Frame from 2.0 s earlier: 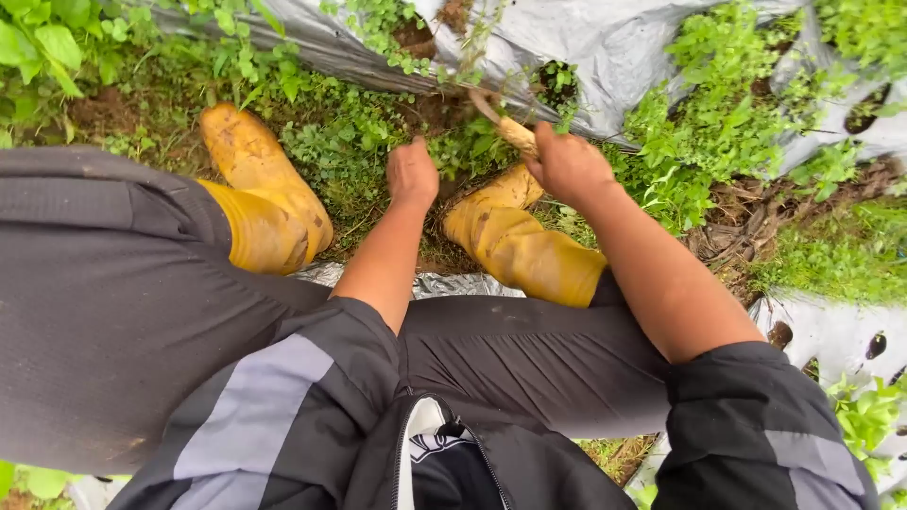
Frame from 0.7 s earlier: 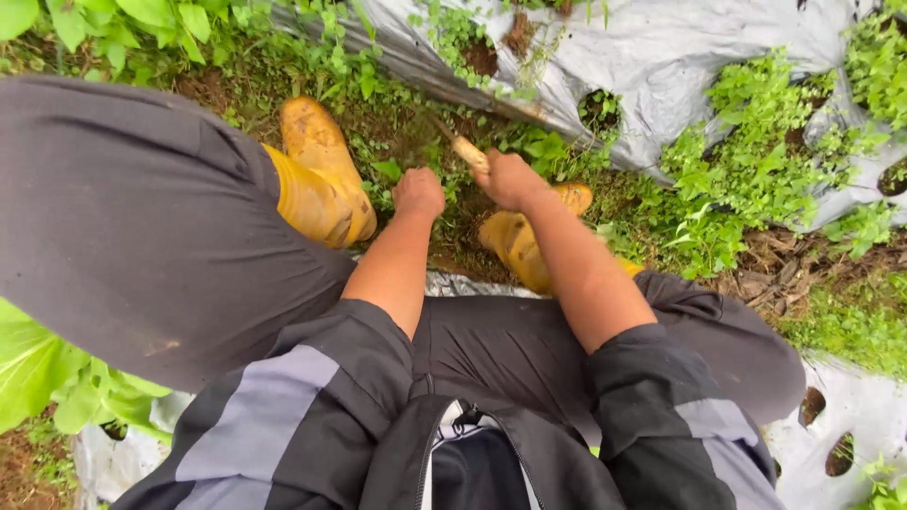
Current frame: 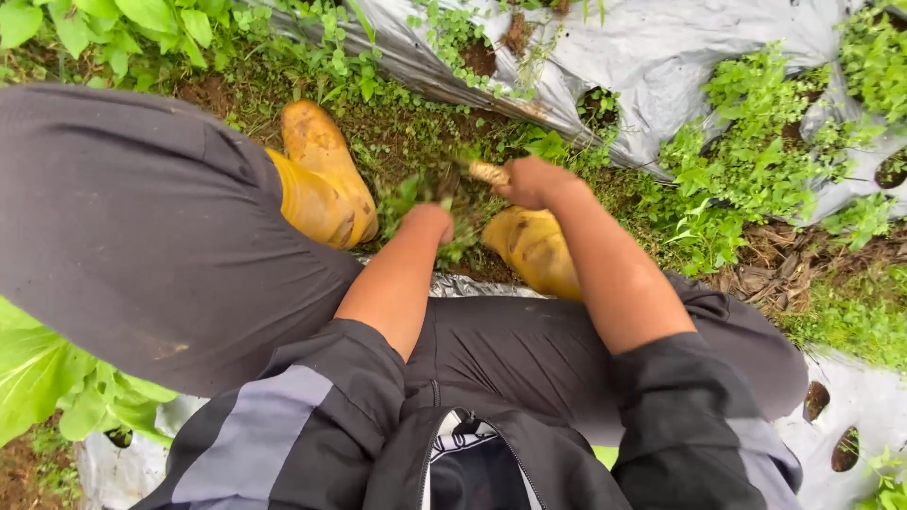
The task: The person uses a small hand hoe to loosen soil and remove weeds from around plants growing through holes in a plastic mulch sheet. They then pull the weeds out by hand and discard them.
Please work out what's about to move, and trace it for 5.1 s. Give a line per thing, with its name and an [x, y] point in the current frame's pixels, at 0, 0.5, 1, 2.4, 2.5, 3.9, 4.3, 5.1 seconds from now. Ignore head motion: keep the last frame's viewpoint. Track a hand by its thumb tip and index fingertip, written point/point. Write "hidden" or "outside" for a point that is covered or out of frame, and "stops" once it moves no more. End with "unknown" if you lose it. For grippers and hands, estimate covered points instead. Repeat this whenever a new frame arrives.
small hand hoe with wooden handle: [486, 173] [465, 83] [372, 69] [464, 115] [456, 120] [458, 114] [477, 120] [447, 104]
left hand: [440, 239]/[431, 235] [405, 102]/[364, 52] [341, 94]/[322, 80] [407, 175]/[409, 188] [408, 176]/[410, 188] [397, 143]/[403, 152] [411, 163]/[406, 168] [422, 133]/[424, 150]
right hand: [494, 190]/[509, 190] [473, 111]/[492, 103] [384, 98]/[404, 81] [476, 147]/[491, 129] [472, 147]/[484, 132] [470, 144]/[486, 123] [495, 160]/[507, 130] [459, 129]/[472, 118]

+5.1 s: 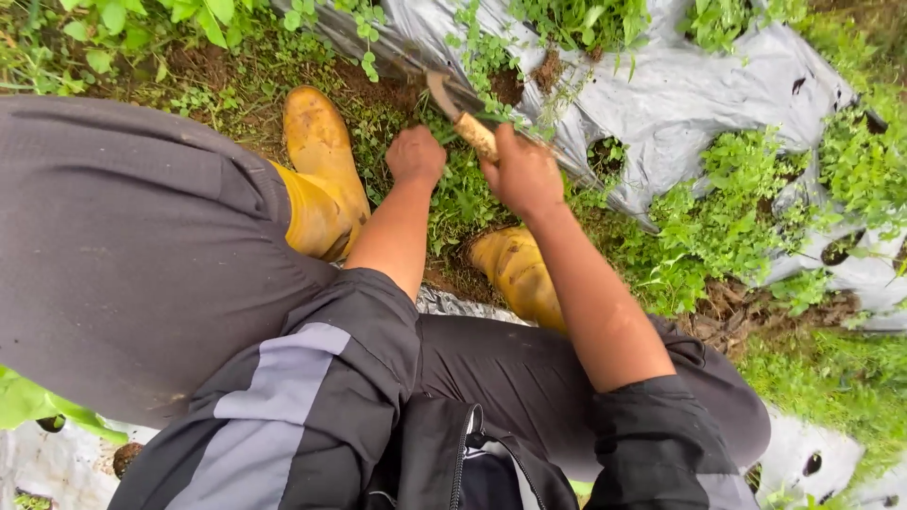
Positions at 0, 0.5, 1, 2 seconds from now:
small hand hoe with wooden handle: [473, 133] [520, 150] [573, 134] [462, 141]
left hand: [432, 146]/[433, 164] [451, 167]/[426, 144] [460, 130]/[446, 134] [451, 206]/[445, 213]
right hand: [481, 161]/[496, 152] [526, 179]/[548, 168] [561, 167]/[587, 165] [469, 174]/[487, 151]

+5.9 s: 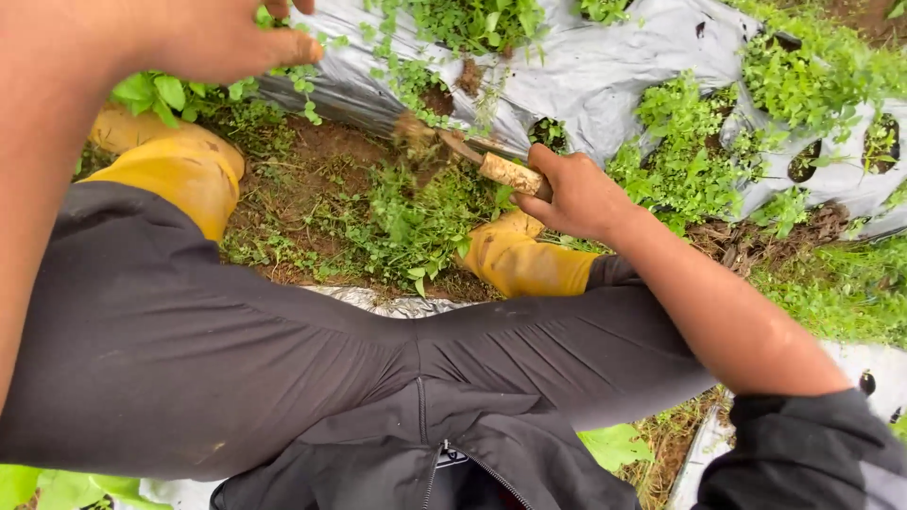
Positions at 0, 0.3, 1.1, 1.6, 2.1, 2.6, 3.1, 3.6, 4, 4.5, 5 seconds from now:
small hand hoe with wooden handle: [503, 170] [518, 151] [568, 112] [580, 189] [537, 201] [621, 170] [624, 175] [635, 172] [629, 177] stops
clump of small-leaved weeds: hidden hidden hidden [274, 36] [274, 36] [274, 36] [274, 36] [274, 36] [274, 36] [270, 33] [402, 95]
left hand: [318, 46]/[307, 16] [443, 101]/[433, 62] [485, 56]/[474, 46] [432, 87]/[419, 23] outside [308, 66]/[281, 15] [290, 72]/[282, 86] [311, 58]/[260, 78] [314, 81]/[330, 104] [274, 48]/[269, 49] [402, 100]/[387, 105]
right hand: [515, 198]/[544, 184] [520, 183]/[544, 177] [564, 153]/[608, 150] [594, 213]/[616, 190] [551, 228]/[563, 201] [627, 198]/[654, 209] [628, 200]/[657, 209] [639, 195]/[661, 179] [634, 198]/[656, 189] [629, 206]/[666, 217] [629, 204]/[659, 217]

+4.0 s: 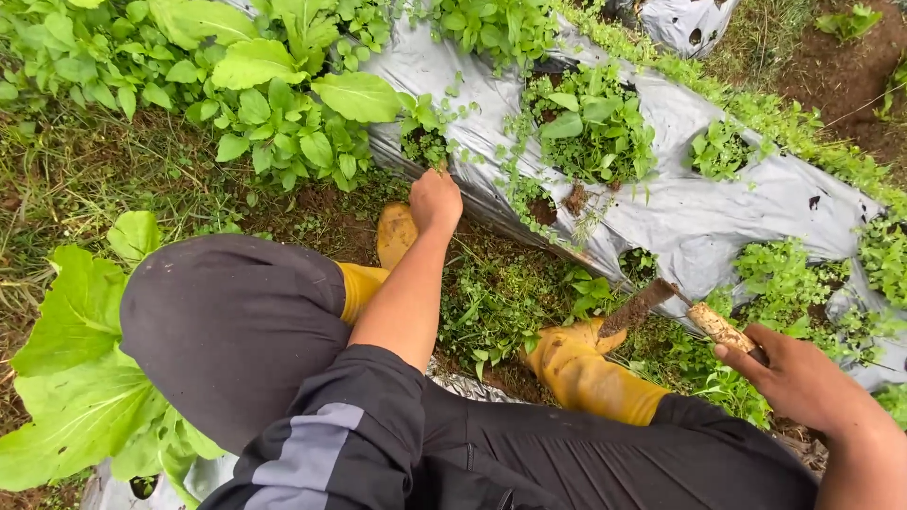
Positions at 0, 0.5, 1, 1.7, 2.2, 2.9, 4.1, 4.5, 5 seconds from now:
clump of small-leaved weeds: [425, 144] [423, 133] [511, 198] hidden hidden hidden hidden hidden hidden
left hand: [443, 172]/[448, 190] [423, 145]/[417, 142] [510, 203]/[495, 203] [401, 156]/[396, 152] [431, 162]/[434, 156] [451, 142]/[435, 142] [428, 159]/[411, 157] [411, 159]/[413, 158] [430, 133]/[397, 112]
right hand: [714, 348]/[741, 344] [708, 353]/[747, 375] [709, 352]/[739, 373] [711, 355]/[734, 362] [714, 356]/[748, 378] [715, 355]/[741, 367] [718, 354]/[752, 377] [716, 352]/[755, 376] [715, 351]/[746, 371]

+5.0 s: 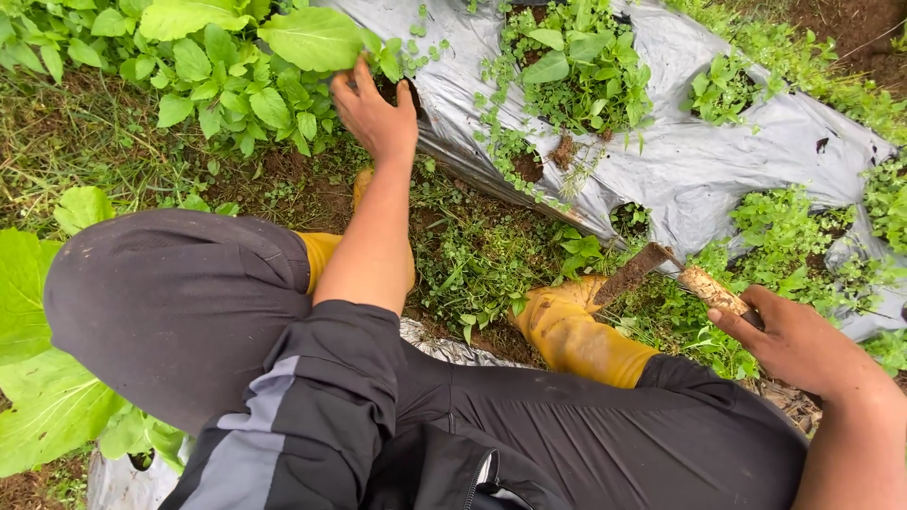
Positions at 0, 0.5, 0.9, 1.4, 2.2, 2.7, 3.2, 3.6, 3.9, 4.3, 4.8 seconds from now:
broad-leaved weed sprig: [385, 57] [387, 74] [369, 84] [424, 152] [486, 197] [486, 197] [486, 197] [486, 197] hidden hidden hidden
tiny weed seedling: hidden hidden hidden [393, 85] [395, 85] [409, 112] hidden hidden hidden hidden hidden
left hand: [401, 83]/[363, 59] [379, 94]/[370, 68] [378, 87]/[370, 82] [432, 163]/[433, 154] [407, 89]/[389, 83] [405, 113]/[411, 116] [389, 80]/[390, 73] [427, 89]/[437, 85] [521, 199]/[502, 203] [513, 181]/[517, 160] [520, 186]/[520, 173]
right hand: [708, 313]/[740, 331] [708, 310]/[741, 332] [709, 311]/[744, 331] [708, 309]/[743, 329] [713, 312]/[742, 326] [715, 312]/[752, 329] [713, 311]/[757, 336] [714, 312]/[755, 336] [716, 313]/[747, 331] [723, 309]/[764, 331] [709, 309]/[746, 322]

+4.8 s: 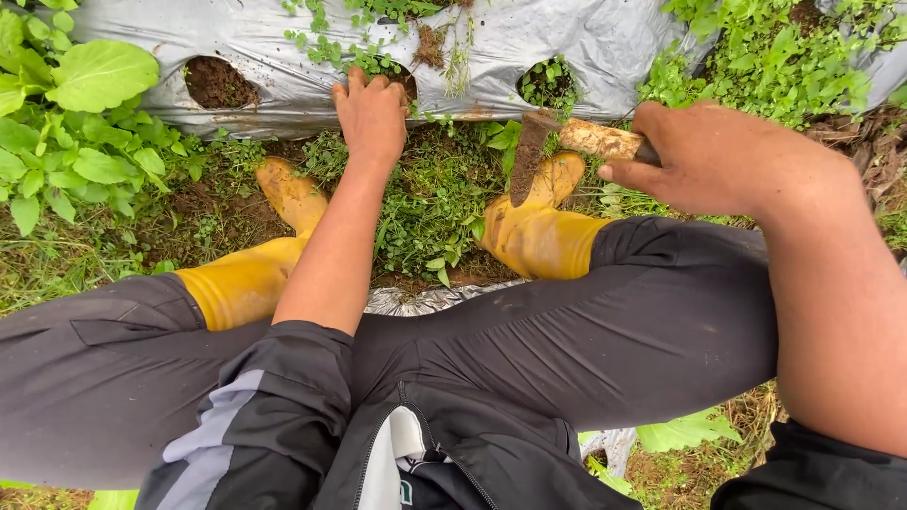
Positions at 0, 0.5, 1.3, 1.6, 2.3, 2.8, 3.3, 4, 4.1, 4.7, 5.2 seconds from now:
small hand hoe with wooden handle: [595, 139] [461, 147] [487, 133] stops
small green weed tuft: [371, 61] [371, 61] [371, 61] [371, 61] [370, 66] [391, 74] [397, 93] hidden hidden hidden hidden
thin trailing weed sprig: hidden hidden hidden hidden hidden hidden hidden [356, 84] [356, 84] [350, 77] [367, 66]
left hand: [409, 116]/[403, 102] [392, 110]/[391, 95] [293, 56]/[236, 31] [296, 36]/outside [303, 27]/outside [304, 26]/outside [299, 31]/outside stops
right hand: [601, 173]/[656, 165] [486, 155]/[503, 123] [390, 121]/[394, 87] [376, 101]/[378, 108] [362, 81]/[369, 81] [376, 78]/[385, 55] [381, 92]/[378, 86] [371, 188]/[367, 184] [375, 140]/[372, 132] [358, 93]/[361, 83] [385, 85]/[385, 83]

